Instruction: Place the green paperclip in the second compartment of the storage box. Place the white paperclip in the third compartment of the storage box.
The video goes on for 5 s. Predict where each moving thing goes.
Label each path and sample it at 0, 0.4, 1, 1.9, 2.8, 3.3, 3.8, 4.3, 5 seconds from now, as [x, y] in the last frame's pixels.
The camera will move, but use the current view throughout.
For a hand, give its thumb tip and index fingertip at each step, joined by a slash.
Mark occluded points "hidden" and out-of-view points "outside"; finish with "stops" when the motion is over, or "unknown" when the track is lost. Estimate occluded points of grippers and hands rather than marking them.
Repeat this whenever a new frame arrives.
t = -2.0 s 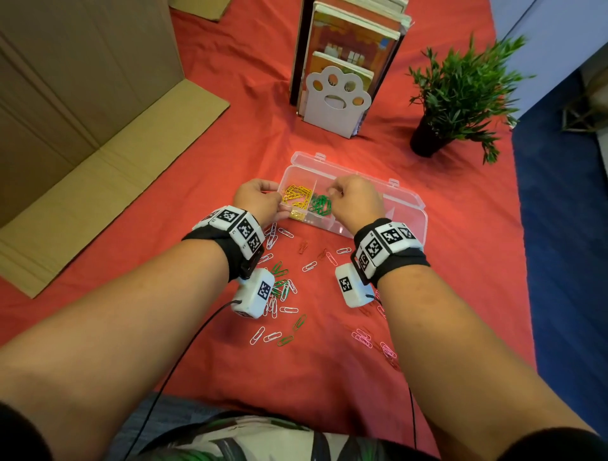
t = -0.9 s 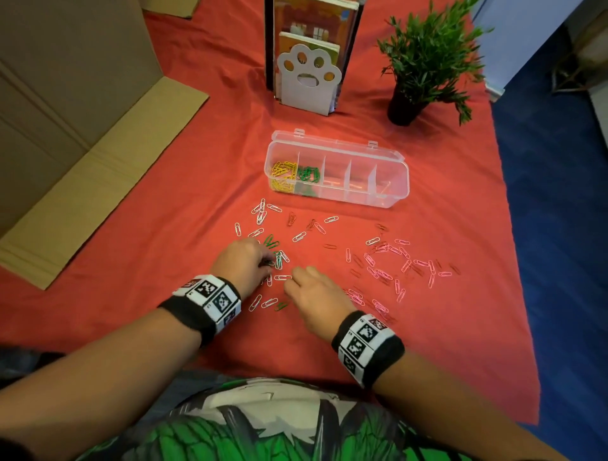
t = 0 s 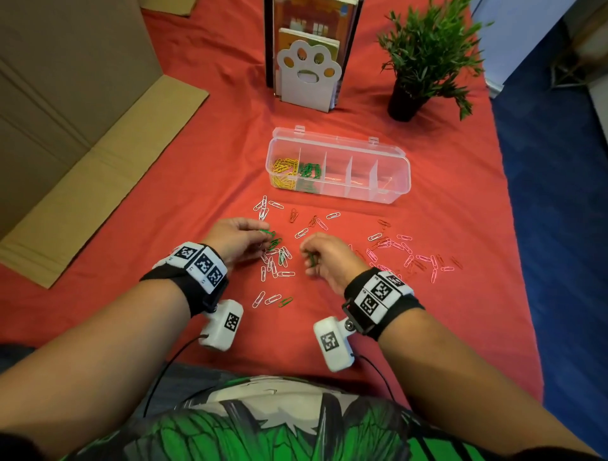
bunch of green paperclips: [272, 240] [270, 243] hidden hidden hidden hidden [284, 245] [314, 171] hidden
small bunch of green paperclips: [313, 259] hidden hidden hidden hidden [347, 267] [351, 255] hidden hidden
left hand: [265, 238]/[269, 229] [255, 231]/[263, 223] [275, 231]/[272, 232] [262, 238]/[270, 229] [285, 258]/[277, 267] [295, 289]/[291, 294] [284, 234]/[304, 233] [305, 152]/[303, 146] [268, 254]/[262, 227]
right hand: [304, 249]/[303, 248] [301, 257]/[293, 247] [317, 250]/[311, 239] [306, 252]/[306, 246] [323, 271]/[319, 266] [343, 253]/[335, 252] [351, 248]/[339, 240] [360, 226]/[349, 221] [335, 176]/[325, 163]

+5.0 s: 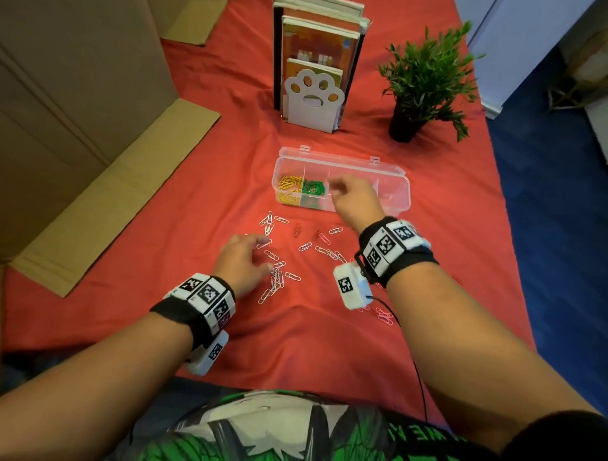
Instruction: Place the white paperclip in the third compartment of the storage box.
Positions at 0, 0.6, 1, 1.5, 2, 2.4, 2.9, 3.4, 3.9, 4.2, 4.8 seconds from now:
bunch of white paperclips: [275, 278] [275, 278] [275, 278] [275, 278] [259, 290] [260, 277] [262, 258] [263, 260] [265, 261] [264, 255] [264, 244]
bunch of white paperclips: hidden hidden hidden hidden hidden hidden [327, 268] [329, 264] [332, 259] [334, 255] [338, 248]
left hand: [273, 266]/[267, 241] [275, 295]/[268, 278] [261, 296]/[264, 293] [259, 292]/[263, 286] [258, 290]/[251, 283] [251, 302]/[249, 293] [259, 265]/[272, 262] [260, 297]/[252, 289] [265, 250]/[274, 253] [272, 251]/[273, 246] [263, 243]/[272, 244]
right hand: [337, 193]/[328, 181] [308, 291]/[304, 286] [298, 280]/[288, 271] [316, 286]/[309, 286] [271, 280]/[285, 267] [299, 274]/[296, 263] [320, 256]/[315, 258] [312, 278]/[310, 266] [330, 255]/[328, 255] [340, 247]/[336, 252] [337, 243]/[334, 243]

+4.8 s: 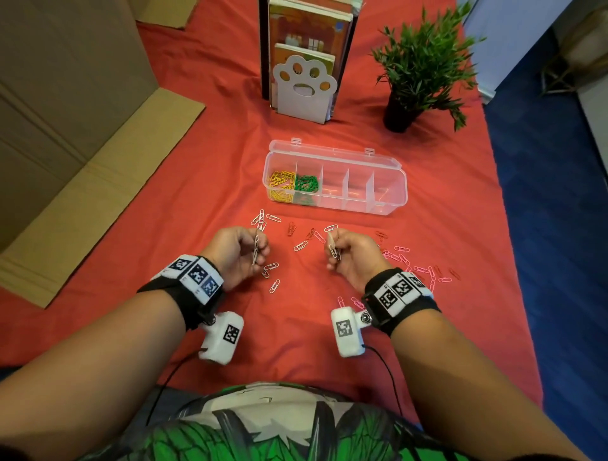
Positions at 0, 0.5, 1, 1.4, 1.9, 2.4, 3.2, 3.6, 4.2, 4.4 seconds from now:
bunch of white paperclips: [256, 247] [258, 242] [260, 237] [230, 238] [238, 241] [237, 233] [241, 214] [255, 220] [264, 231] [266, 231]
bunch of white paperclips: [333, 248] [325, 253] [317, 258] [304, 268] [291, 280] [309, 248] [323, 247] [329, 247] [339, 245] [342, 245]
left hand: [255, 246]/[264, 246] [252, 243]/[246, 239] [260, 243]/[261, 244] [248, 242]/[241, 250] [247, 245]/[232, 240] [246, 235]/[246, 241] [261, 207]/[257, 221] [264, 220]/[254, 221] [267, 225]/[265, 225] [271, 224]/[276, 214]
right hand: [333, 243]/[329, 243] [306, 250]/[301, 239] [311, 248]/[310, 252] [284, 281]/[278, 277] [290, 277]/[291, 277] [290, 252]/[293, 257] [310, 252]/[307, 250] [344, 247]/[344, 249] [339, 249]/[335, 240] [345, 241]/[338, 238]

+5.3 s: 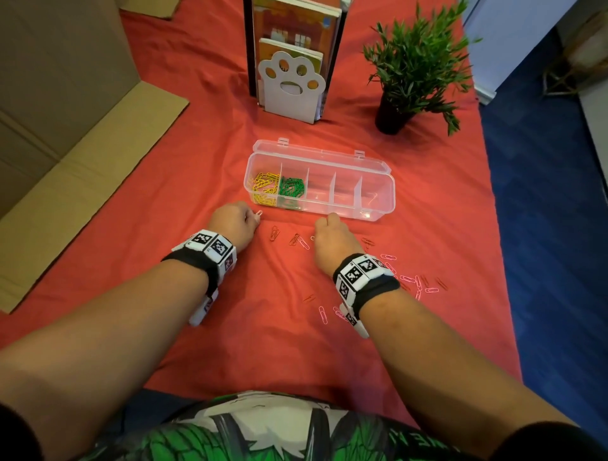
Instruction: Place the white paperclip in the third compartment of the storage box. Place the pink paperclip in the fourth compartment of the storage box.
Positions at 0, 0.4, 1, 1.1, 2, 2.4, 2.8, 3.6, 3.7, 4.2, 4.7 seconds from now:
bunch of white paperclips: [257, 215] [238, 229] [243, 223] [243, 227] [310, 182] [319, 195] [319, 195] [319, 195] hidden hidden hidden
bunch of white paperclips: hidden hidden [344, 253] [346, 250] [361, 275] [379, 246] hidden hidden hidden hidden hidden
left hand: [257, 215]/[249, 220] [236, 211]/[244, 215] [246, 230]/[240, 223] [246, 229]/[236, 229] [324, 166]/[320, 167] [321, 174]/[323, 166] [275, 235]/[282, 223] [319, 263]/[327, 256] [313, 253]/[324, 245] [301, 247]/[305, 246] [286, 249]/[297, 245]
right hand: [328, 239]/[321, 230] [325, 251]/[316, 243] [341, 238]/[334, 231] [348, 232]/[337, 232] [359, 277]/[348, 262] [376, 254]/[366, 238] [335, 179]/[324, 158] [396, 277]/[389, 277] [385, 272]/[382, 273] [367, 259]/[358, 250] [353, 181]/[344, 169]

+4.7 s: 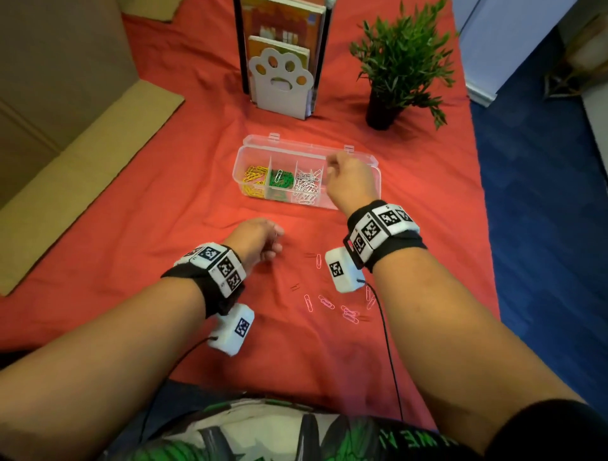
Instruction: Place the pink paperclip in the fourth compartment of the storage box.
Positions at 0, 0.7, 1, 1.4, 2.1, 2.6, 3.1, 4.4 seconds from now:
bunch of pink paperclips: [326, 303] [326, 303] [326, 303] [326, 303] [326, 303] [332, 288] hidden [343, 269]
bunch of pink paperclips: [350, 315] [346, 312] [345, 311] [355, 303] [365, 300] [373, 297] hidden hidden
left hand: [272, 236]/[281, 232] [316, 307]/[317, 294] [301, 321]/[311, 291] [312, 301]/[306, 293] [331, 289]/[334, 298] [334, 288]/[328, 295] [320, 258]/[328, 264] [348, 275]/[346, 273]
right hand: [336, 170]/[328, 159] [352, 316]/[351, 312] [352, 319]/[353, 312] [361, 303]/[360, 303] [361, 304]/[356, 294] [382, 294]/[376, 283] [360, 280]/[364, 278] [374, 302]/[380, 287]

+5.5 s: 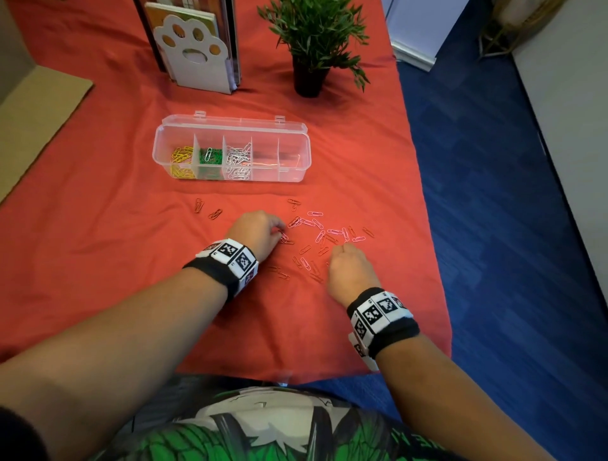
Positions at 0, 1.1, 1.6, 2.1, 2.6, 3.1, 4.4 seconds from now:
bunch of pink paperclips: [283, 237] hidden hidden [280, 218] [285, 218] [283, 219] hidden
bunch of pink paperclips: hidden [319, 236] [318, 224] [318, 213] hidden hidden [338, 229]
left hand: [281, 230]/[285, 223] [280, 212]/[284, 222] [295, 220]/[287, 219] [272, 212]/[269, 221] [287, 218]/[279, 220] [280, 220]/[275, 222] [286, 212]/[280, 220]
right hand: [336, 268]/[335, 256] [326, 233]/[313, 231] [308, 221]/[316, 209] [320, 216]/[316, 214] [317, 216]/[315, 216] [314, 227]/[312, 217] [345, 230]/[342, 229]

